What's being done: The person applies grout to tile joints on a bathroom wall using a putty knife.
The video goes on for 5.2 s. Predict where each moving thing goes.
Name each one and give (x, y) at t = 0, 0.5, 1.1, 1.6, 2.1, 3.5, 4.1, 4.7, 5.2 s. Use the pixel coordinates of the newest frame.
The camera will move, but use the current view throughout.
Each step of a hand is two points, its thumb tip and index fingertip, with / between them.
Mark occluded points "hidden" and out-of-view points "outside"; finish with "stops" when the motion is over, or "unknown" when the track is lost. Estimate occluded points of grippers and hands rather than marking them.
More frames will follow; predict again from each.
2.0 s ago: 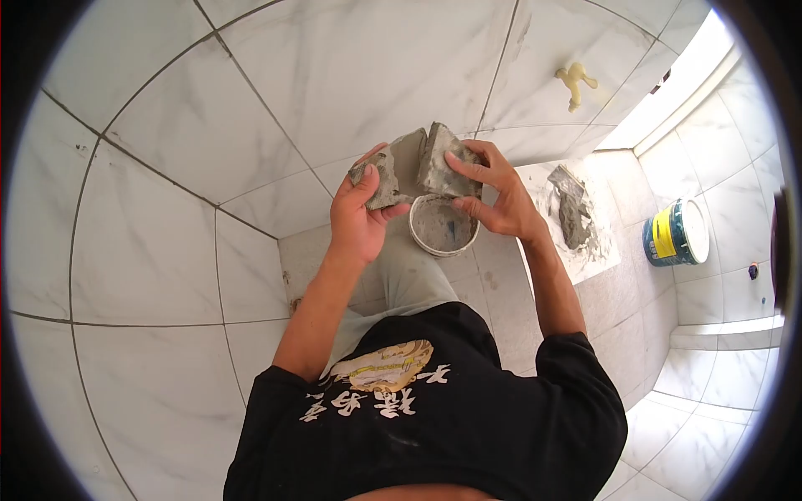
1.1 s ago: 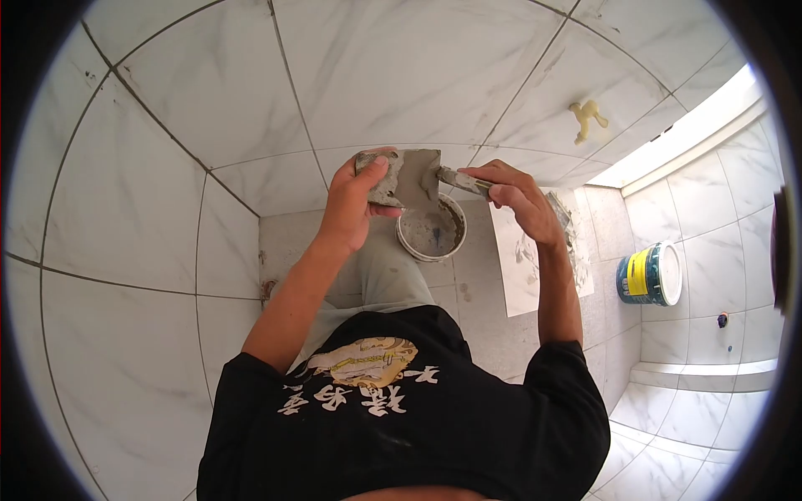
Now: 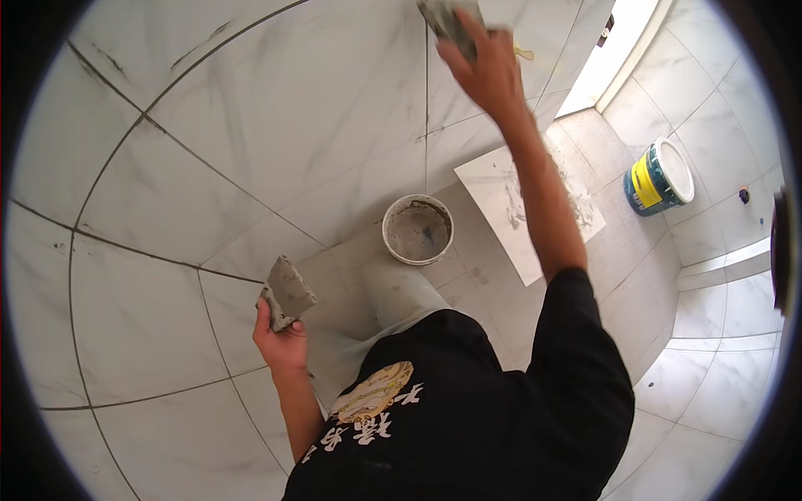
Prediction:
grout-covered putty knife: (287, 293) (289, 295) (287, 298) (286, 304) (280, 316) (268, 329) (278, 322) (273, 320) (282, 307)
dark rectangular grout scraper: (451, 21) (436, 120) (424, 154) (412, 140) (434, 105) (433, 100) (432, 55) (436, 24) (425, 21)
left hand: (260, 302)/(267, 290) (261, 303)/(270, 289) (262, 306)/(272, 292) (262, 309)/(272, 297) (257, 324)/(266, 308) (247, 338)/(254, 323) (255, 331)/(263, 317) (251, 328)/(259, 313) (260, 316)/(269, 302)
right hand: (445, 50)/(461, 17) (432, 137)/(442, 106) (422, 167)/(425, 139) (401, 147)/(422, 141) (445, 85)/(431, 95) (441, 79)/(426, 89) (409, 61)/(448, 51) (428, 59)/(445, 26) (425, 59)/(438, 19)

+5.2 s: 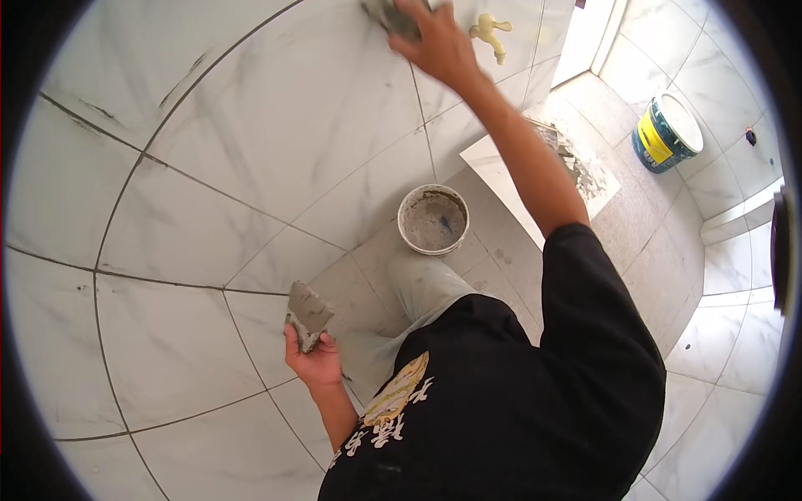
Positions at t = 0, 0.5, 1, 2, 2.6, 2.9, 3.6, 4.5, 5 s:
grout-covered putty knife: (307, 314) (320, 247) (304, 272) (304, 305) (300, 316) (296, 315) (303, 319) (299, 319) (301, 328)
dark rectangular grout scraper: (395, 13) (382, 216) (433, 94) (422, 72) outside (426, 93) (392, 97) (400, 134) (425, 112)
left hand: (287, 326)/(293, 312) (292, 246)/(309, 237) (276, 282)/(286, 266) (281, 314)/(290, 301) (279, 325)/(286, 312) (276, 321)/(284, 311) (281, 325)/(289, 313) (278, 327)/(288, 312) (281, 338)/(288, 324)
right hand: (403, 49)/(407, 8) (424, 230)/(371, 207) (421, 102)/(433, 89) (424, 97)/(421, 59) (400, 19)/outside (426, 116)/(425, 85) (382, 118)/(404, 95) (387, 143)/(408, 137) (435, 95)/(423, 108)

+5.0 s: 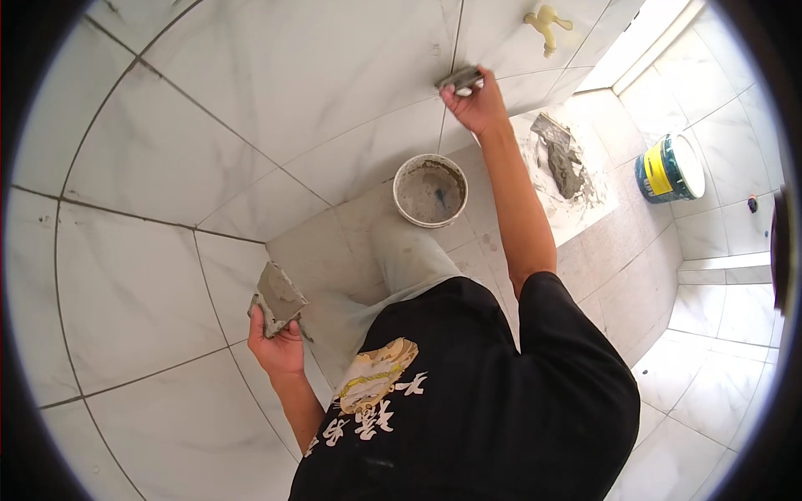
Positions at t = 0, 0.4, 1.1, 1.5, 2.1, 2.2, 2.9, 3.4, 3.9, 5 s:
grout-covered putty knife: (278, 299) (277, 297) (281, 296) (285, 289) (269, 283) (269, 290) (286, 312) (299, 328) (302, 329) (344, 240)
dark rectangular grout scraper: (460, 80) (524, 15) (464, 51) (442, 139) (367, 197) (373, 216) (142, 151) (174, 123) (187, 129) (228, 112)
left hand: (254, 309)/(263, 293) (255, 309)/(264, 293) (255, 305)/(265, 290) (263, 291)/(272, 277) (239, 299)/(255, 275) (238, 301)/(254, 277) (266, 324)/(273, 308) (283, 338)/(291, 323) (286, 340)/(293, 326) (323, 241)/(337, 228)
right hand: (477, 66)/(458, 75) outside (455, 78)/(468, 47) (448, 150)/(438, 133) (386, 230)/(356, 195) (398, 227)/(353, 200) (190, 154)/(128, 168) (206, 139)/(159, 120) (205, 147)/(173, 121) (265, 136)/(193, 84)

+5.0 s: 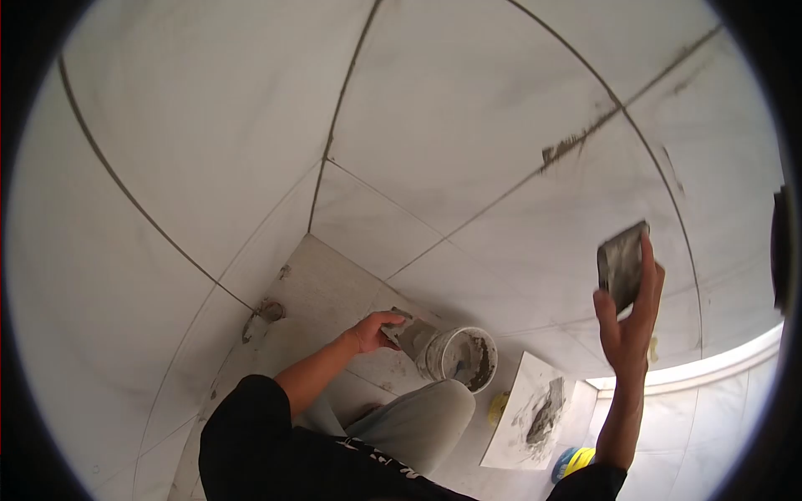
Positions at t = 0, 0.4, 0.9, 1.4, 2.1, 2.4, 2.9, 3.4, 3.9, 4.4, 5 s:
grout-covered putty knife: (409, 333) (374, 344) (364, 339) (365, 336) (365, 335) (363, 333) (359, 325) (379, 334) (364, 320) stops
dark rectangular grout scraper: (623, 264) (637, 158) (520, 224) (531, 217) (515, 205) (530, 203) (452, 276) (415, 360) (485, 227) (513, 212) (501, 215)
left hand: (399, 317)/(411, 318) (363, 330)/(375, 329) (353, 325)/(367, 326) (354, 324)/(367, 323) (354, 323)/(366, 322) (354, 322)/(365, 320) (346, 316)/(358, 313) (371, 322)/(384, 317) (351, 309)/(362, 308) unknown
right hand: (607, 295)/(645, 236) (610, 180)/(656, 150) (503, 244)/(530, 206) (514, 240)/(545, 205) (498, 239)/(508, 205) (508, 227)/(545, 198) (439, 296)/(459, 269) (425, 383)/(410, 355) (478, 253)/(480, 226) (481, 233)/(519, 203) (486, 249)/(495, 216)

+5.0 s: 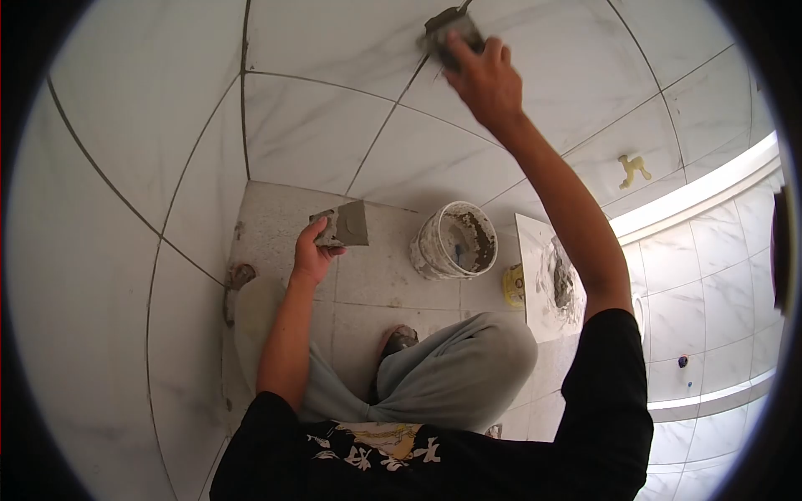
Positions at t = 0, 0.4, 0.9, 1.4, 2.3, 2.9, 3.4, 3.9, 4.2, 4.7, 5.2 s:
grout-covered putty knife: (341, 225) (339, 228) (334, 226) (337, 227) (332, 222) (327, 219) (348, 234) (343, 232) (407, 241) (441, 224) (459, 241)
dark rectangular grout scraper: (452, 40) (430, 74) (405, 115) (453, 53) (403, 107) (438, 59) (395, 228) (590, 261) (582, 308) (571, 314) (571, 304)
white grout bucket: (456, 240) (456, 240) (456, 240) (456, 240) (456, 240) (456, 240) (456, 240) (456, 240) (456, 240) (457, 241) (476, 249)
left hand: (322, 218)/(332, 215) (320, 220)/(331, 217) (313, 220)/(325, 217) (316, 220)/(327, 214) (312, 219)/(321, 208) (312, 218)/(314, 202) (329, 221)/(340, 218) (326, 220)/(336, 217) (398, 228)/(409, 225) (437, 206)/(440, 210) (453, 224)/(457, 227)
right hand: (449, 81)/(448, 41) outside (401, 142)/(407, 110) (432, 78)/(461, 52) (403, 143)/(405, 111) (410, 78)/(441, 57) (403, 240)/(394, 205) (602, 264)/(584, 255) (580, 312)/(583, 302) (571, 323)/(570, 309) (567, 314)/(568, 299)

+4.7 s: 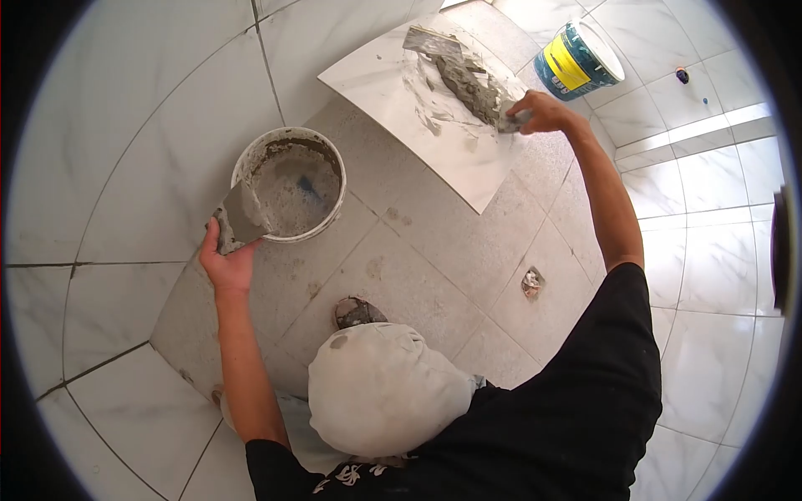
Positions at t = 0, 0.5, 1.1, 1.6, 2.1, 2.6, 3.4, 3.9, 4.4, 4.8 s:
grout-covered putty knife: (239, 218) (269, 216) (273, 241) (189, 424) outside outside (178, 468) (166, 417) (158, 395) (183, 354)
dark rectangular grout scraper: (511, 119) (500, 106) (412, 151) (190, 321) (170, 483) (172, 487) (203, 367) (153, 417) (113, 388) (73, 420)
white grout bucket: (288, 184) (311, 172) (316, 189) stops
left hand: (211, 221)/(225, 204) (238, 220)/(255, 201) (215, 257)/(244, 222) (168, 449)/(156, 400) outside/(112, 491) outside (172, 485)/(161, 456) (157, 432)/(154, 408) (153, 410)/(149, 387) (172, 365)/(175, 346)
right hand: (521, 131)/(505, 111) (505, 125)/(491, 101) (485, 205)/(401, 112) (262, 347)/(166, 310) (129, 475)/(157, 480) (123, 457)/(150, 495) (251, 383)/(181, 349) (177, 435)/(128, 395) (122, 410)/(103, 367) (64, 408)/(70, 425)

